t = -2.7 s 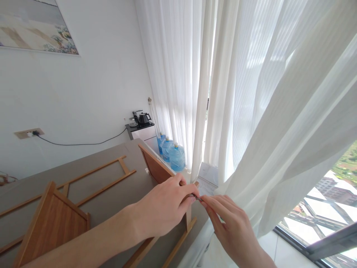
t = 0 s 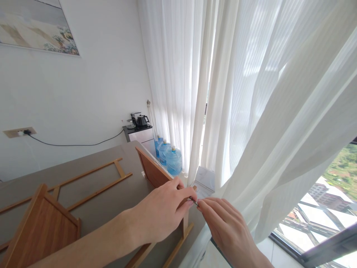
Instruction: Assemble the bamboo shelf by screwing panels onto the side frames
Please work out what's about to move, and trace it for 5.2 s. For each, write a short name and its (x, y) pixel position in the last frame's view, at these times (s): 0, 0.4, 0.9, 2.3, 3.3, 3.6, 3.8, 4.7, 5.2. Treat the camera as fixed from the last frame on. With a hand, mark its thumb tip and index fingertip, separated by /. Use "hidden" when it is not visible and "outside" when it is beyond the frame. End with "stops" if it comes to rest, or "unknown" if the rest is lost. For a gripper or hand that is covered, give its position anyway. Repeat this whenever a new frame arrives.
right hand: (208, 212)/(196, 205) (197, 209)/(193, 215) (197, 212)/(195, 217) (205, 213)/(195, 209) (200, 211)/(196, 215) (203, 213)/(194, 208) (201, 212)/(194, 210) (198, 212)/(196, 215) (201, 210)/(196, 214)

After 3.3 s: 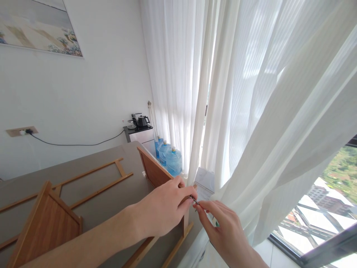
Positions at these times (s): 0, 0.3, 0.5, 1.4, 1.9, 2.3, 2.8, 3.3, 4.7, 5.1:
small metal hex key: (196, 203) (196, 201) (195, 200) (197, 203) (194, 199) (193, 211) (197, 203) (194, 199) stops
right hand: (200, 209)/(197, 212) (203, 210)/(194, 205) (202, 209)/(195, 208) (198, 209)/(197, 212) (201, 208)/(197, 211) (195, 203)/(192, 215) (199, 208)/(196, 212) (200, 207)/(195, 209) (200, 208)/(196, 207) (207, 207)/(197, 204)

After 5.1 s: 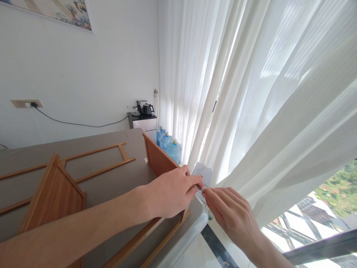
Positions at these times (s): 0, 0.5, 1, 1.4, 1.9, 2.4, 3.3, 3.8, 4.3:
small metal hex key: (201, 190) (201, 189) (201, 195) (203, 198) (200, 190) (201, 188) (200, 189) (198, 200) (200, 190)
right hand: (212, 198)/(203, 195) (212, 199)/(203, 193) (203, 194)/(199, 199) (203, 199)/(201, 203) (207, 198)/(202, 198) (212, 199)/(202, 191) (211, 199)/(201, 190) (201, 191)/(197, 203) (205, 198)/(202, 200)

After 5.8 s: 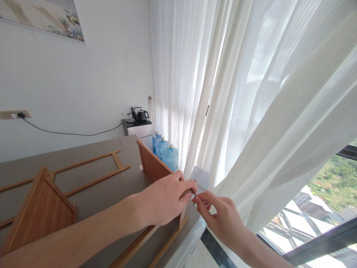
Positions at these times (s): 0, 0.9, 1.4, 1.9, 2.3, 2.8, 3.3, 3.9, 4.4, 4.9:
right hand: (197, 201)/(196, 206) (194, 195)/(193, 208) (198, 201)/(197, 206) (197, 199)/(197, 207) (198, 204)/(198, 210) (199, 201)/(201, 210) (194, 195)/(195, 209) (198, 201)/(199, 209) (202, 202)/(199, 207) (206, 200)/(195, 194)

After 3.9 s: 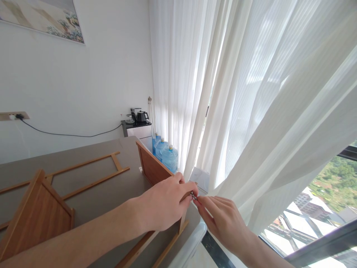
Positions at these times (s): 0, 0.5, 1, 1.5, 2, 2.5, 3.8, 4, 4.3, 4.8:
right hand: (199, 204)/(199, 212) (203, 205)/(200, 211) (207, 204)/(196, 197) (195, 199)/(193, 213) (199, 203)/(199, 208) (202, 204)/(201, 212) (203, 204)/(198, 207) (195, 199)/(195, 210) (195, 201)/(195, 213) (199, 202)/(201, 211)

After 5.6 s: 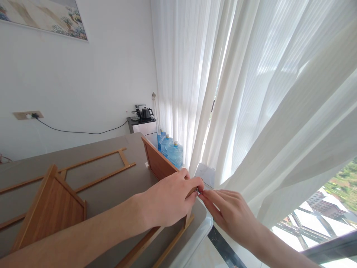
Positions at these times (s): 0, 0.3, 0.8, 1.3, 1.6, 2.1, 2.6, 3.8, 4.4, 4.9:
small metal hex key: (199, 191) (200, 198) (200, 192) (199, 192) (198, 199) (201, 193) (200, 193) (198, 200) (199, 193) (200, 192)
right hand: (205, 198)/(200, 203) (200, 198)/(201, 210) (202, 199)/(203, 205) (210, 200)/(201, 197) (199, 193)/(199, 208) (203, 201)/(203, 205) (207, 202)/(204, 205) (200, 194)/(200, 205) (204, 200)/(206, 208) (208, 201)/(201, 195)

